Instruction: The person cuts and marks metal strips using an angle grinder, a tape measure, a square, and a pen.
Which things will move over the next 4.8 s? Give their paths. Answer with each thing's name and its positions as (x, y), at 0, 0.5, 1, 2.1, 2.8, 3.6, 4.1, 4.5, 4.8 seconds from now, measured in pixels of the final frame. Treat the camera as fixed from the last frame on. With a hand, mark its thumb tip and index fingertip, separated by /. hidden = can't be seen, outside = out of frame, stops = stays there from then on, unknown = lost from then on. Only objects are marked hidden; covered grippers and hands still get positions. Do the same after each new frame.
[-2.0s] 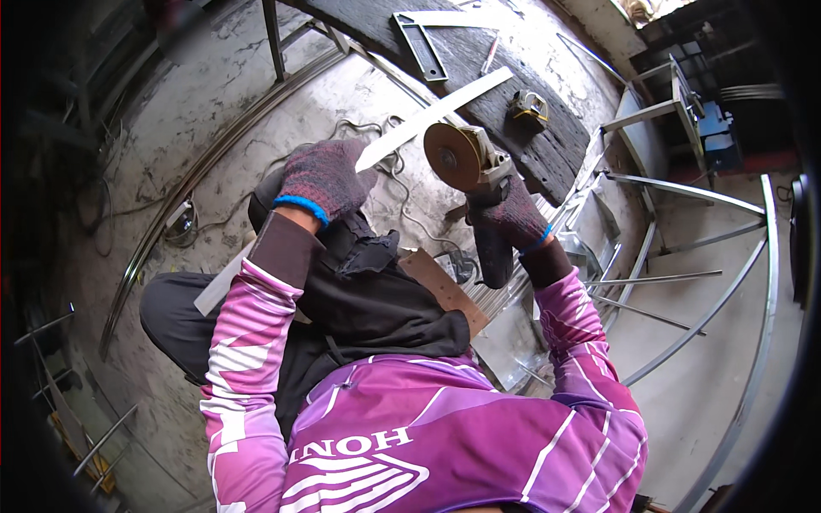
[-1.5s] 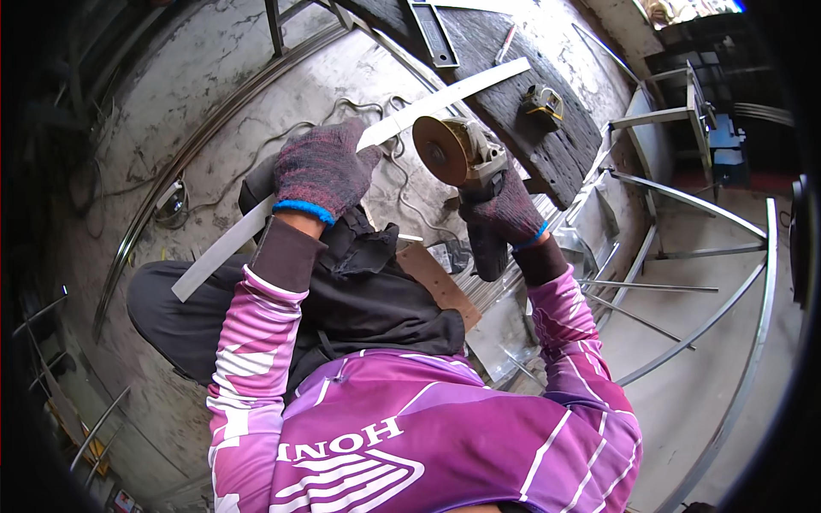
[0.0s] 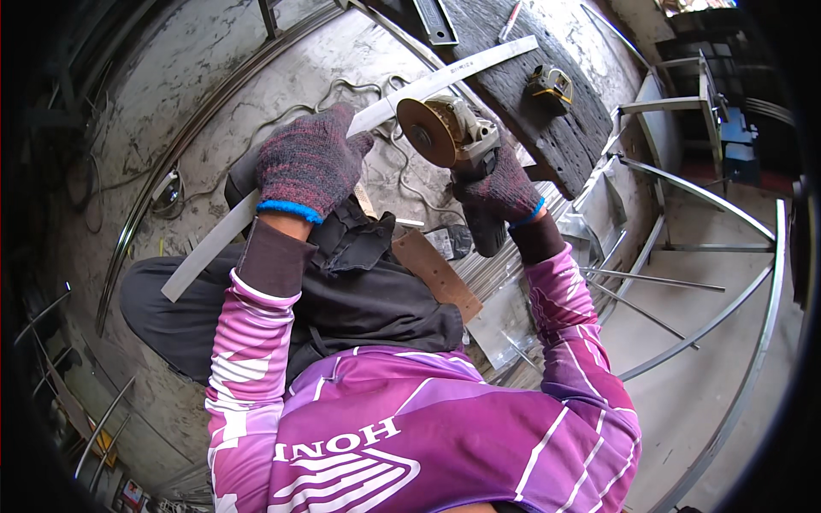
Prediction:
right hand: (454, 191)/(472, 111) (454, 191)/(468, 115) (453, 191)/(467, 113) (455, 187)/(460, 117) (451, 183)/(473, 106) stops

